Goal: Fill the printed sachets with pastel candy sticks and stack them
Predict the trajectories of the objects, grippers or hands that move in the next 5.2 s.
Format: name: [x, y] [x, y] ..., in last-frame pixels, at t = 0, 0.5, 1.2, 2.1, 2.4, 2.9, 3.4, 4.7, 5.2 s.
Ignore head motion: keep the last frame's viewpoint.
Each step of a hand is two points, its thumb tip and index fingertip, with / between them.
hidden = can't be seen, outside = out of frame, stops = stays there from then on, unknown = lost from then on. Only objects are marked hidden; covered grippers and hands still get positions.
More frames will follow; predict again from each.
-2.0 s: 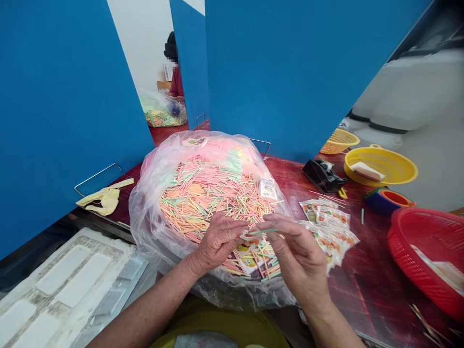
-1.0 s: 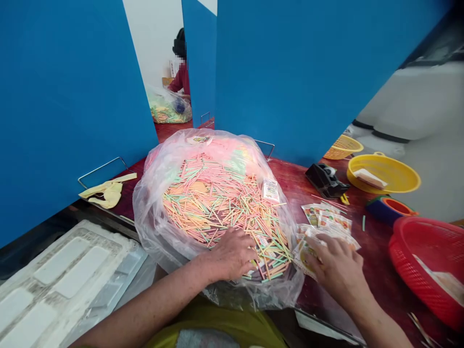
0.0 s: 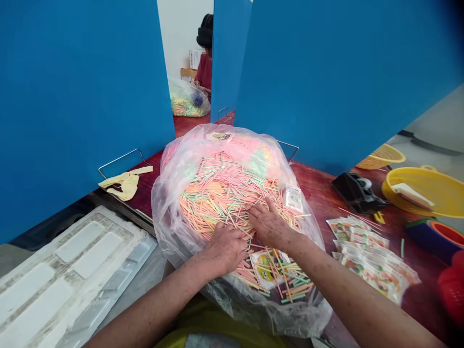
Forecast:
printed sachet: [270, 268] [270, 268] [270, 268] [270, 268] [270, 268] [270, 268] [270, 268] [262, 250] [267, 251]
bunch of pastel candy sticks: hidden [252, 208] [225, 217] [238, 212] [240, 212] [257, 219] [301, 236] [285, 246] [301, 239]
left hand: [249, 253]/[243, 253] [263, 219]/[261, 211] [230, 204]/[228, 205] [234, 195]/[237, 199] [238, 195]/[242, 203] [270, 228]/[265, 234] [270, 251]/[272, 247] [262, 233]/[260, 234] [269, 235]/[258, 243]
right hand: [258, 226]/[251, 220] [258, 213]/[256, 212] [248, 235]/[240, 221] [257, 222]/[247, 202] [249, 224]/[242, 219] [271, 219]/[264, 206] [299, 243]/[296, 249] [293, 247]/[287, 251] [316, 245]/[307, 240]

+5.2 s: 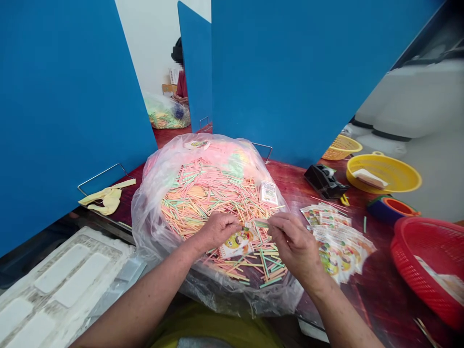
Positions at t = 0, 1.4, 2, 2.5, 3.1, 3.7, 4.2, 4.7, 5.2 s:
printed sachet: [238, 240] [234, 249] [229, 244] [227, 246] [227, 246] [227, 246] [236, 246] [237, 244] [235, 240]
bunch of pastel candy sticks: hidden hidden [223, 223] [221, 205] [216, 211] [225, 223] [259, 233] [245, 234] [258, 223]
left hand: [242, 226]/[233, 235] [227, 259]/[224, 260] [225, 250]/[222, 253] [231, 202]/[236, 208] [213, 199]/[214, 203] [237, 238]/[239, 236] [239, 240]/[232, 238] [239, 232]/[242, 236] [241, 231]/[237, 238]
right hand: [274, 227]/[267, 224] [238, 223]/[237, 226] [228, 219]/[226, 220] [218, 220]/[222, 215] [227, 210]/[223, 209] [228, 227]/[221, 228] [261, 237]/[257, 242] [252, 239]/[245, 246] [267, 227]/[261, 225]

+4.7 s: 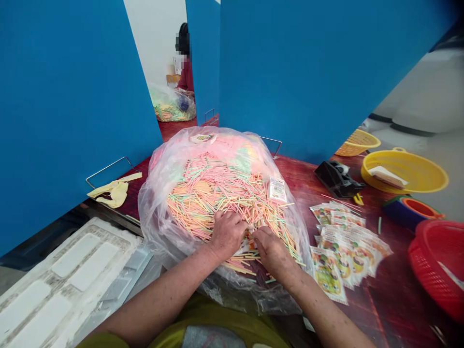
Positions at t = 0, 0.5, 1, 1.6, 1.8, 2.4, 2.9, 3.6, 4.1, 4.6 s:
printed sachet: [246, 243] [244, 239] [250, 241] [247, 239] [249, 237] [259, 233] [253, 238] [258, 240] [323, 270] [319, 251]
bunch of pastel candy sticks: [253, 232] [268, 222] [274, 217] hidden hidden hidden hidden hidden hidden hidden
few pastel candy sticks: hidden hidden hidden hidden [268, 232] [272, 215] [266, 221] hidden hidden hidden
left hand: [247, 230]/[251, 234] [249, 230]/[245, 236] [253, 234]/[250, 239] [245, 229]/[248, 222] [243, 231]/[249, 226] [252, 231]/[259, 226] [250, 233]/[258, 226] [249, 236]/[258, 227] [275, 264]/[276, 255] [250, 260]/[243, 259]
right hand: [261, 238]/[253, 244] [279, 227]/[272, 224] [286, 230]/[274, 223] [282, 249]/[277, 252] [278, 248]/[272, 249] [269, 223]/[267, 219] [263, 225]/[262, 212] [273, 236]/[270, 207] [328, 265]/[325, 239] [288, 236]/[287, 231]

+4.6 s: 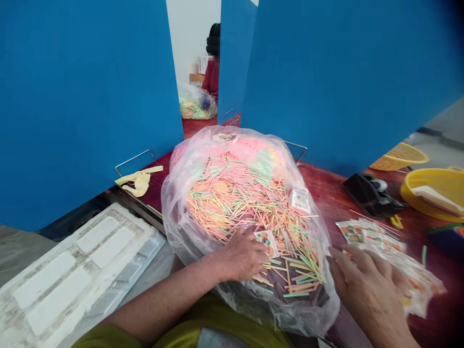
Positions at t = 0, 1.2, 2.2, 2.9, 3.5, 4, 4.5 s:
printed sachet: [352, 273] hidden [366, 295] stops
printed sachet: [265, 244] [254, 248] [254, 248] [254, 248] [268, 246] [269, 249] [265, 247]
bunch of pastel candy sticks: hidden [226, 198] [243, 211] [252, 230] [294, 251] [285, 243] [273, 236]
left hand: [268, 269]/[261, 266] [229, 192]/[235, 200] [252, 220]/[245, 232] [259, 241]/[267, 244] [267, 248]/[259, 234] [259, 242]/[265, 234] [265, 234]/[262, 236]
right hand: [313, 250]/[312, 244] [229, 212]/[224, 211] [249, 208]/[243, 198] [259, 234]/[249, 234] [301, 252]/[297, 262] [293, 244]/[284, 248] [286, 248]/[273, 248]

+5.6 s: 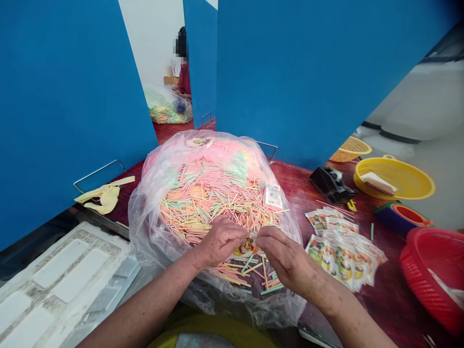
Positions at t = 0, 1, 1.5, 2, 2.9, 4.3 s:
printed sachet: [246, 246] [336, 297] stops
bunch of pastel candy sticks: hidden hidden hidden [244, 227] [240, 228] [244, 239]
left hand: [246, 239]/[251, 240] [234, 256]/[236, 247] [255, 236]/[257, 230] [246, 209]/[254, 220] [251, 223]/[249, 227] [236, 240]/[236, 236]
right hand: [270, 249]/[252, 244] [261, 235]/[272, 231] [277, 223]/[276, 229] [248, 233]/[242, 234] [251, 243]/[242, 239] [249, 242]/[245, 252]

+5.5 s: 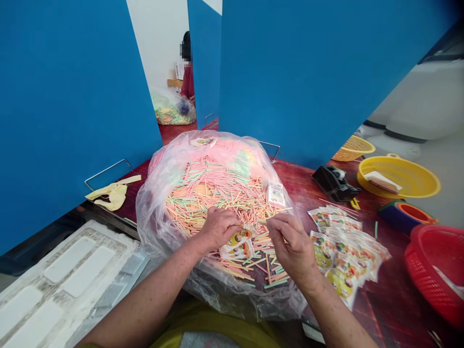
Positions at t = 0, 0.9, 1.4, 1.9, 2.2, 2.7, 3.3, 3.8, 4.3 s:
printed sachet: [239, 242] [246, 227] [255, 232] [260, 230] [253, 234] [258, 250] [334, 270] [334, 276] [334, 276]
left hand: [241, 227]/[238, 231] [240, 225]/[245, 222] [245, 233]/[253, 227] [251, 233]/[258, 226] [248, 231]/[257, 226] [263, 258]/[262, 248] [243, 258]/[245, 254] stops
right hand: [272, 229]/[265, 224] [277, 227]/[275, 232] [268, 236]/[263, 238] [294, 240]/[280, 242] [282, 232]/[261, 222] [274, 255]/[265, 236] [322, 263]/[316, 261] [310, 241]/[306, 246] [290, 246]/[288, 237]

